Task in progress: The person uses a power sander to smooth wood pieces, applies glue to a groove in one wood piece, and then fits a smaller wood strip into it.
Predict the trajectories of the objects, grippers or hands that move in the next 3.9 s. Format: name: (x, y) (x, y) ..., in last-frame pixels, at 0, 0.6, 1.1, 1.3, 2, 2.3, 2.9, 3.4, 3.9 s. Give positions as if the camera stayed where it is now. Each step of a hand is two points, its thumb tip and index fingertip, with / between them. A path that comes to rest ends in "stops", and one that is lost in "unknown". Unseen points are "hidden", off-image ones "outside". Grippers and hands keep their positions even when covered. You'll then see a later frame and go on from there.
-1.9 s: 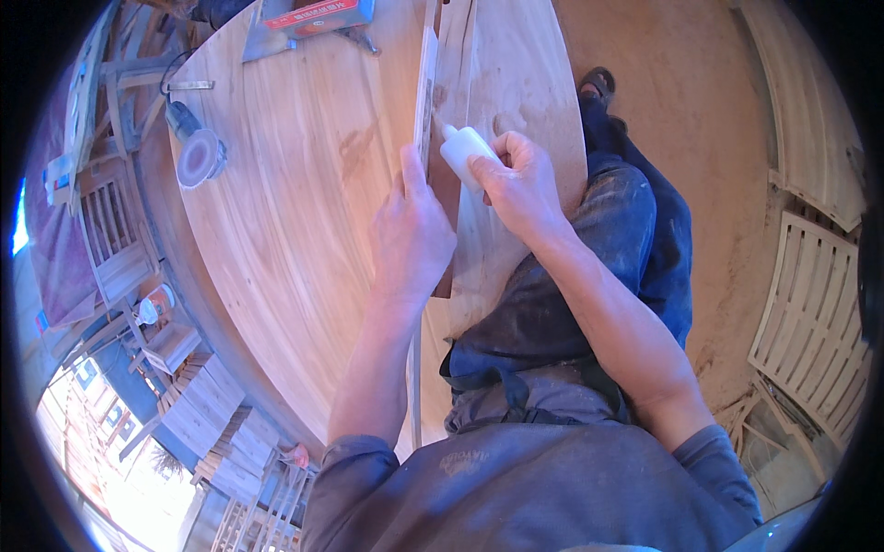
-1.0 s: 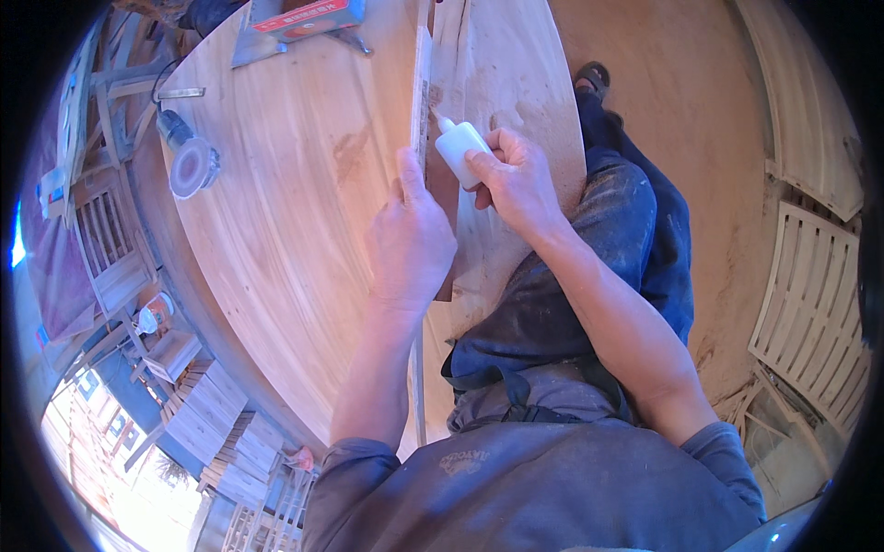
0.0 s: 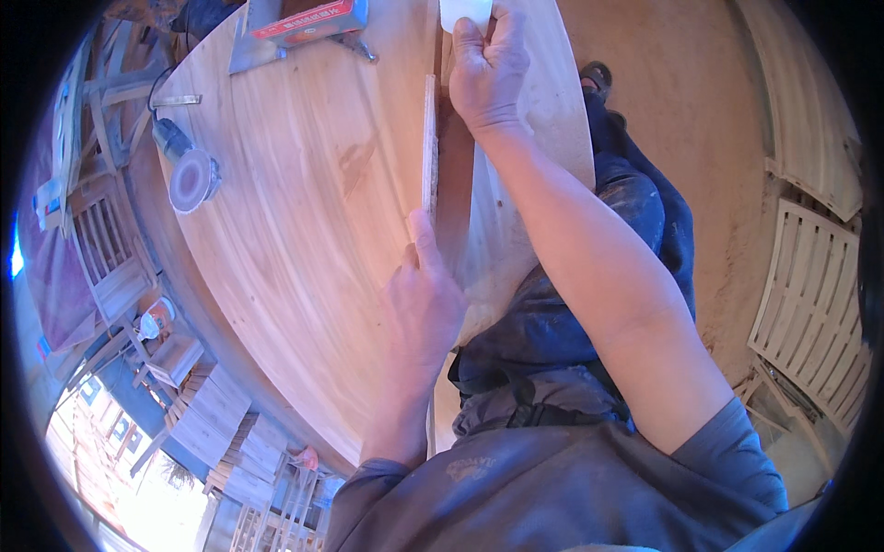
white glue bottle: (464, 11) (452, 19) (513, 179) (496, 225) (474, 205) (471, 201) (471, 242) (480, 245) (528, 157)
right hand: (457, 23)/(477, 8) (454, 27)/(461, 13) (512, 174)/(508, 167) (500, 220)/(499, 214) (476, 202)/(477, 202) (476, 198)/(475, 199) (476, 239)/(478, 237) (484, 239)/(485, 237) (521, 168)/(522, 151)

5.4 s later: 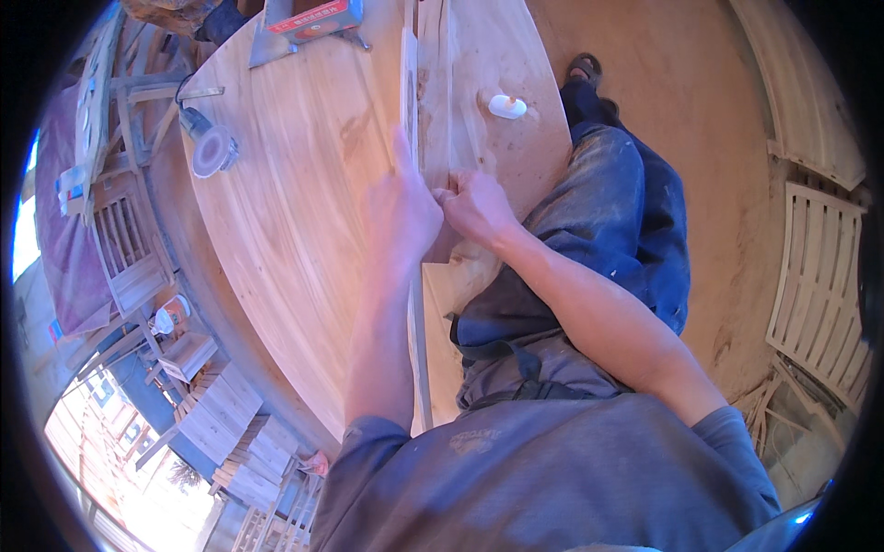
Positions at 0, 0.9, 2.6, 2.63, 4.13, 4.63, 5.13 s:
thin wood strip: (409, 117) (411, 138) (446, 198) (446, 198) (416, 141) stops
left hand: (425, 195)/(391, 141) (431, 204)/(391, 151) (379, 159)/(355, 145) (378, 157)/(354, 143) (413, 214)/(398, 156) stops
right hand: (436, 194)/(449, 200) (438, 191)/(449, 194) outside outside (468, 182)/(433, 144) (461, 190)/(429, 142) (460, 195)/(437, 161)

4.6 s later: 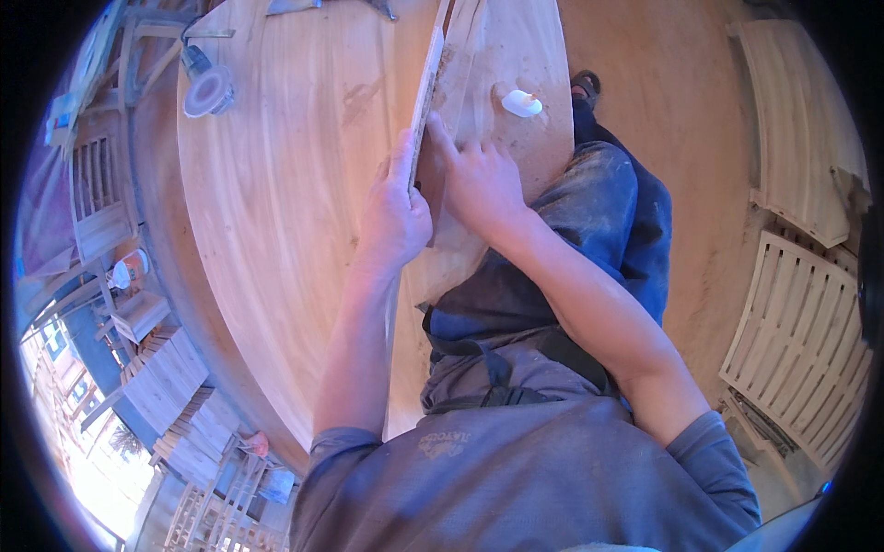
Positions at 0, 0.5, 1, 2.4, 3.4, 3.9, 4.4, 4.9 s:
white glue bottle: (521, 103) (521, 103) (523, 103) (454, 158) (459, 51) (466, 60) (509, 127) (525, 106)
thin wood strip: (420, 119) (418, 119) (418, 120) (417, 119) (409, 184) (413, 138) (408, 140) (418, 109)
left hand: (407, 190)/(403, 132) (407, 189)/(404, 130) (406, 190)/(402, 129) (406, 186)/(403, 131) (408, 246)/(390, 203) (415, 205)/(396, 158) (405, 210)/(392, 160) (414, 174)/(403, 125)
right hand: (456, 177)/(435, 124) (455, 182)/(437, 144) (526, 118)/(530, 94) (446, 164)/(459, 172) (451, 76)/(462, 61) (460, 68)/(470, 54) (488, 125)/(491, 111) (509, 116)/(513, 102)

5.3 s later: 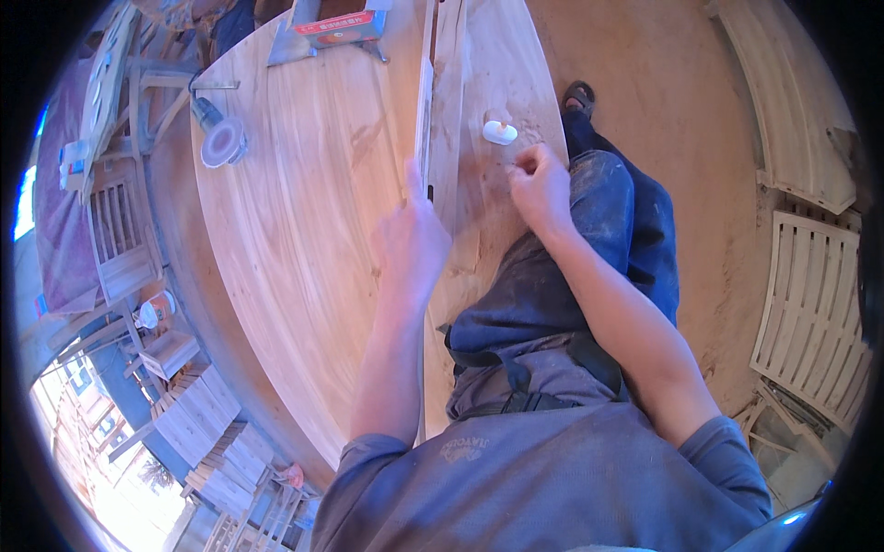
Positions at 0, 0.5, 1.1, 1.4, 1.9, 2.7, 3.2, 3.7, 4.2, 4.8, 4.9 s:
thin wood strip: (421, 145) (421, 180) (420, 178) (423, 179) (421, 177) (422, 181) (420, 177) (415, 188) (418, 232) (416, 210) (413, 218)
left hand: (424, 214)/(406, 161) (428, 244)/(405, 202) (424, 252)/(405, 204) (423, 253)/(406, 205) (424, 250)/(405, 201) (424, 249)/(406, 206) (428, 243)/(404, 200) (424, 250)/(402, 208) (424, 291)/(404, 249) (425, 267)/(403, 226) (424, 279)/(401, 239)
right hand: (512, 171)/(519, 161) (459, 190)/(465, 191) (468, 199)/(461, 151) (477, 178)/(451, 125) (470, 177)/(438, 130) (470, 185)/(438, 144) (450, 167)/(467, 134) (444, 172)/(458, 128) stops

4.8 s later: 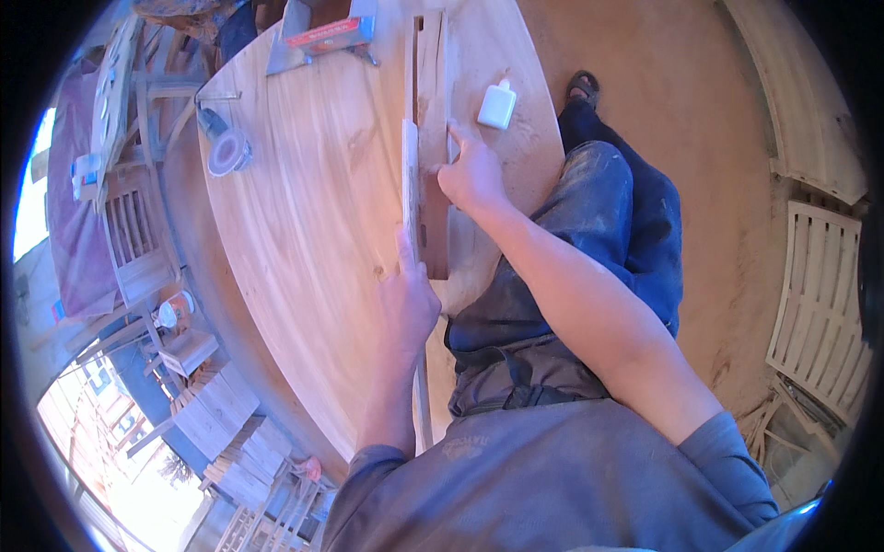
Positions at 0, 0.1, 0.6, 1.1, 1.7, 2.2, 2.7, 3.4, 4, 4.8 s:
white glue bottle: (497, 105) (497, 105) (497, 105) (497, 105) (497, 105) (497, 105) (497, 105) (496, 102) (458, 172) (441, 170)
thin wood strip: (409, 210) (408, 217) (407, 173) stops
left hand: (420, 265)/(397, 226) (420, 277)/(397, 239) (418, 232)/(393, 191) (423, 232)/(396, 191) (420, 232)/(395, 191) (420, 238)/(397, 192) (423, 233)/(397, 193) (424, 250)/(397, 197) (422, 233)/(398, 192) (423, 230)/(397, 192)
right hand: (438, 169)/(451, 125) (439, 169)/(453, 124) (440, 161)/(452, 114) (453, 196)/(429, 147) (468, 188)/(425, 149) (461, 190)/(431, 144) (466, 201)/(430, 155) (495, 113)/(523, 95) (462, 174)/(474, 177) (443, 177)/(458, 177)

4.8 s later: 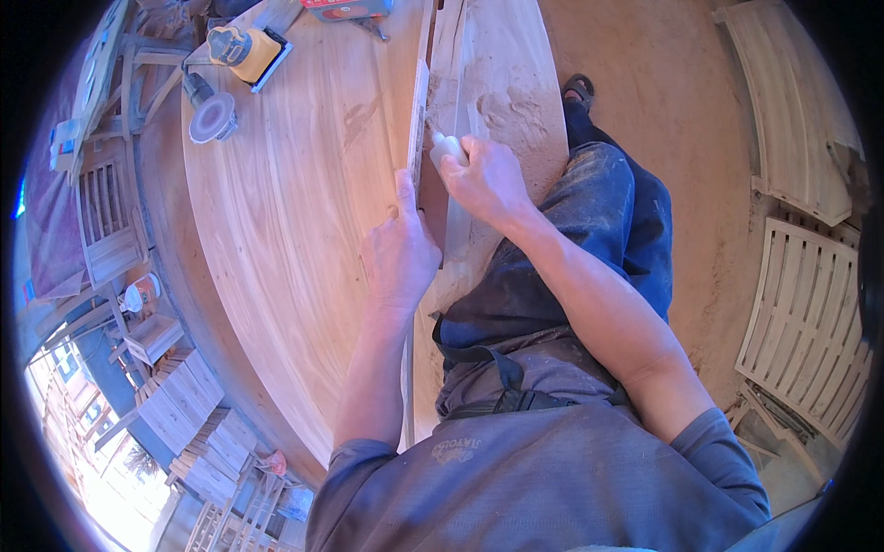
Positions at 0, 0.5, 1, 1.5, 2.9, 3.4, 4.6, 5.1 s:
white glue bottle: (447, 153) (457, 153) (460, 46) (456, 55) (456, 48) (460, 41) (456, 180) (453, 171)
thin wood strip: (414, 152) (415, 153) (413, 151) (410, 210) (406, 118) (400, 307) (321, 294) (321, 294)
left hand: (421, 215)/(397, 173) (419, 217)/(397, 173) (416, 231)/(396, 176) (415, 289)/(401, 241) (422, 182)/(403, 131) (412, 345)/(390, 310) (453, 227)/(407, 203) (450, 226)/(412, 207)
right hand: (447, 161)/(461, 162) (457, 158)/(466, 160) (452, 57)/(464, 44) (456, 63)/(462, 50) (455, 60)/(462, 40) (458, 50)/(466, 30) (457, 175)/(469, 182) (452, 166)/(470, 177)

